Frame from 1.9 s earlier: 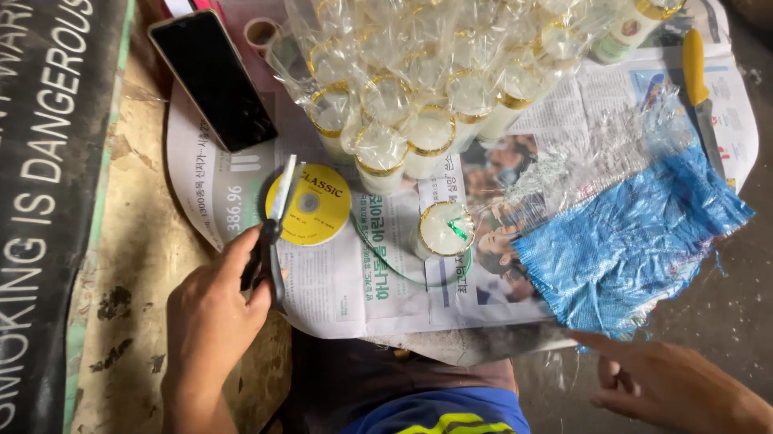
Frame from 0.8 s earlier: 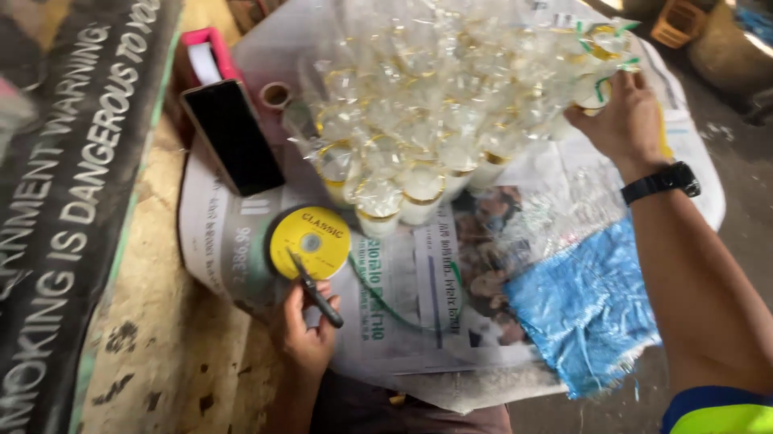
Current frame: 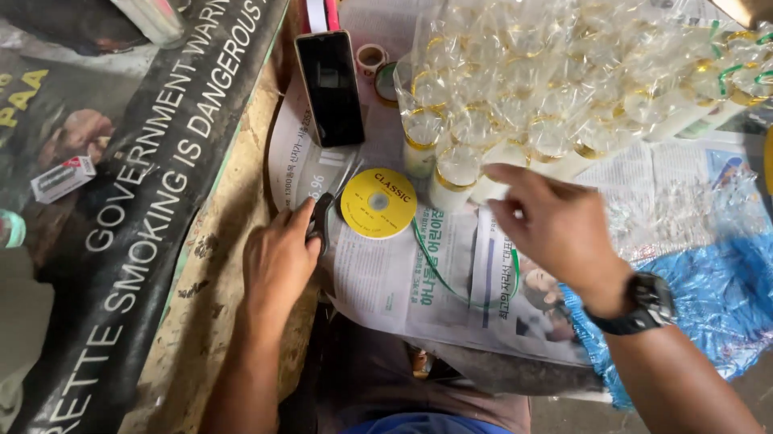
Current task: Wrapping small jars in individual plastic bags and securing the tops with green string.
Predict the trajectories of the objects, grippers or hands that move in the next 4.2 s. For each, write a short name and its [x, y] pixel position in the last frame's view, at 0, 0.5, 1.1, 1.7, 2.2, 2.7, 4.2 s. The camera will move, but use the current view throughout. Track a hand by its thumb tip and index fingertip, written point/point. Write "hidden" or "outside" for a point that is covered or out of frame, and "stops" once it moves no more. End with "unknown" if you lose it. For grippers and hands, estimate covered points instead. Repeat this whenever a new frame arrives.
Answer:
black-handled scissors: [324, 211] [338, 188] stops
plastic-wrapped white jar with gold rim: [454, 178] [473, 200] [484, 248] [479, 257] stops
thin clear plastic strand: hidden hidden hidden hidden [520, 353] [516, 354] [534, 332]
left hand: [316, 241]/[307, 196] [323, 179]/[324, 189] [455, 283]/[472, 203] [553, 332]/[552, 331] [561, 281]/[560, 284] [572, 284]/[568, 282] [502, 320]/[509, 320]
right hand: [492, 200]/[494, 173] [489, 213]/[498, 214] [497, 258]/[505, 228] [618, 328]/[639, 297] [600, 352]/[617, 311] [607, 352]/[622, 311] [620, 318]/[626, 276]

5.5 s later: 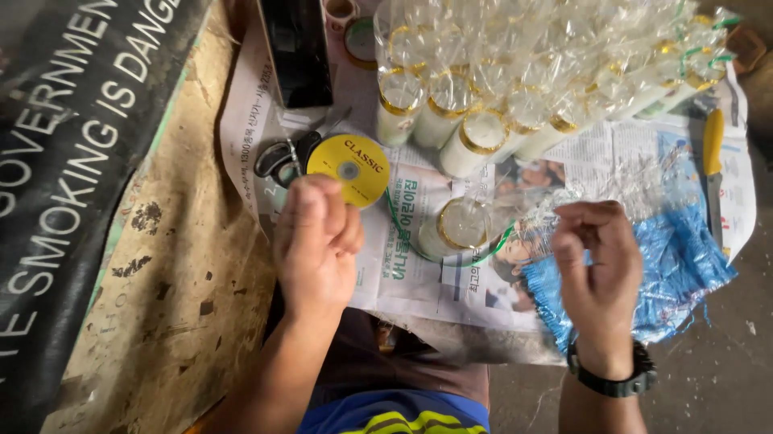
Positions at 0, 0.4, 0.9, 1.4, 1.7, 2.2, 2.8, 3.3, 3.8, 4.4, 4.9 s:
thin clear plastic strand: [296, 163] [477, 203] hidden hidden hidden hidden hidden hidden hidden hidden hidden
left hand: [307, 194]/[337, 193] [476, 210]/[477, 199] [463, 212]/[472, 188] [480, 206]/[475, 212] [465, 216]/[465, 216] [465, 205]/[458, 209] [469, 206]/[460, 206] [466, 207]/[463, 203] [467, 207]/[459, 201] [465, 210]/[461, 207] [445, 193]/[454, 210]
right hand: [563, 233]/[563, 214] [500, 188]/[491, 204] [493, 204]/[492, 220] [493, 222]/[507, 231] [489, 216]/[496, 224] [494, 215]/[499, 218] [476, 220]/[479, 211] [484, 214]/[485, 224] [480, 213]/[481, 228] [472, 213]/[479, 230] [496, 207]/[472, 211]

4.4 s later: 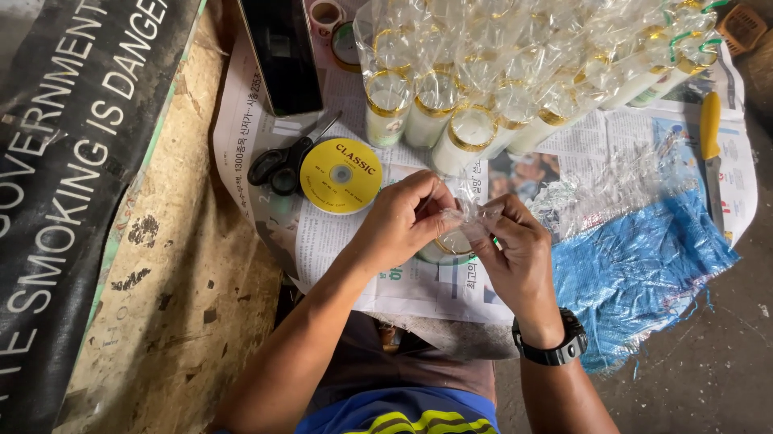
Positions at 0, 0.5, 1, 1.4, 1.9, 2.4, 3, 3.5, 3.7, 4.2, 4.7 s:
plastic-wrapped white jar with gold rim: [448, 239] [454, 235] [469, 256] [465, 255] [468, 264] [470, 269] [484, 260] [457, 247] [466, 356] [486, 234] [489, 233]
thin clear plastic strand: hidden hidden hidden hidden hidden hidden [474, 233] [516, 295] [525, 276] [491, 263] [483, 260]
left hand: [457, 215]/[452, 213] [434, 200]/[445, 216] [476, 218]/[459, 227] [473, 221]/[463, 221] [498, 228]/[477, 231] [502, 213]/[482, 232] [465, 228]/[460, 231] [523, 308]/[521, 337] [513, 252]/[529, 265] [472, 251]/[469, 259] [516, 266]/[522, 260]
right hand: [463, 218]/[472, 235] [487, 212]/[463, 216] [513, 244]/[479, 243] [517, 245]/[480, 239] [493, 249]/[484, 256] [508, 263]/[474, 253] [523, 244]/[507, 255] [491, 271]/[515, 243] [562, 330]/[573, 329] [521, 221]/[514, 240] [496, 210]/[486, 240]

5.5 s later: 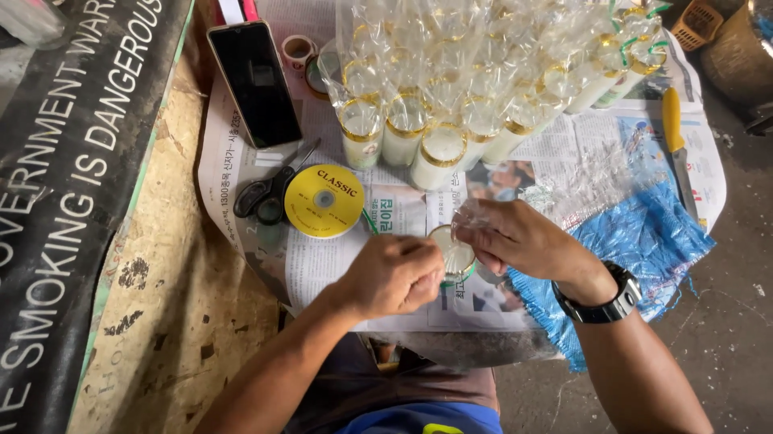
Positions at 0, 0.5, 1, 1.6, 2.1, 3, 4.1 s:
thin clear plastic strand: [448, 265] [442, 270] [452, 237] [464, 242] [473, 239] [470, 229] [483, 266]
left hand: [440, 277]/[425, 282] [430, 270]/[424, 278] [424, 213]/[439, 199] [462, 241]/[462, 232] [471, 249]/[480, 254] [466, 230]/[461, 240] [458, 235]/[441, 232]
right hand: [460, 235]/[446, 234] [517, 229]/[521, 215] [460, 247]/[460, 247] [466, 242]/[460, 247] [467, 227]/[469, 237] [478, 231]/[474, 237] [505, 293]/[506, 303]

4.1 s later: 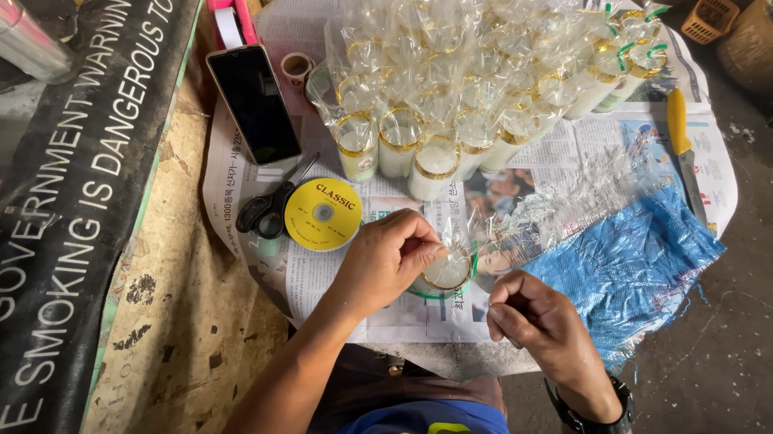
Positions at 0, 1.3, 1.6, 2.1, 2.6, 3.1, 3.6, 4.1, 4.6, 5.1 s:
thin clear plastic strand: [471, 280] [455, 274] [456, 264] [455, 274] [461, 263] [465, 260] [461, 268] [464, 263] [472, 278] [452, 249]
left hand: [445, 249]/[428, 246] [450, 249]/[445, 253] [451, 246]/[446, 250] [454, 245]/[452, 250] [464, 284]/[462, 291] [464, 245]/[460, 245] [455, 254]/[456, 266] [443, 255]/[428, 256] [375, 213]/[367, 214] [259, 222]/[263, 196]
right hand: [494, 305]/[495, 315] [465, 301]/[455, 295] [475, 292]/[470, 291] [463, 294]/[455, 302] [458, 258]/[456, 271] [471, 260]/[463, 269] [481, 259]/[470, 265] [495, 287]/[494, 288] [504, 303]/[506, 301] [452, 249]/[455, 246]

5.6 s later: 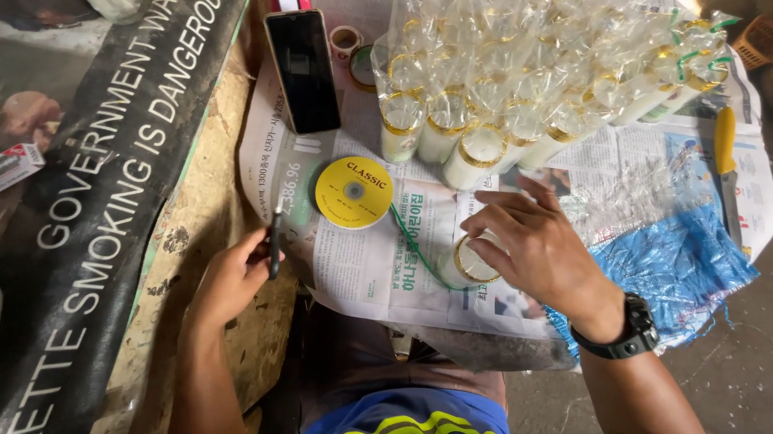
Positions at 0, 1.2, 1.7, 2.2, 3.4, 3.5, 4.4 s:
black-handled scissors: [275, 239] [372, 238] [402, 321] [426, 324] [395, 244] [397, 245] [378, 260]
green ribbon: [425, 263] [425, 263] [425, 263] [425, 263] [425, 263] [439, 259] [540, 297]
thin clear plastic strand: hidden [505, 271] [480, 303] [490, 313] hidden hidden hidden
left hand: [271, 266]/[279, 235] [342, 265]/[358, 214] [369, 359]/[400, 326] [395, 369]/[411, 339] [356, 253]/[358, 260] [366, 257]/[366, 261] [542, 301]/[530, 301]
right hand: [472, 244]/[472, 231] [512, 279]/[510, 272] [496, 308]/[484, 305] [503, 315]/[499, 313] [524, 288]/[516, 274] [505, 280]/[502, 271] [567, 306]/[559, 297]

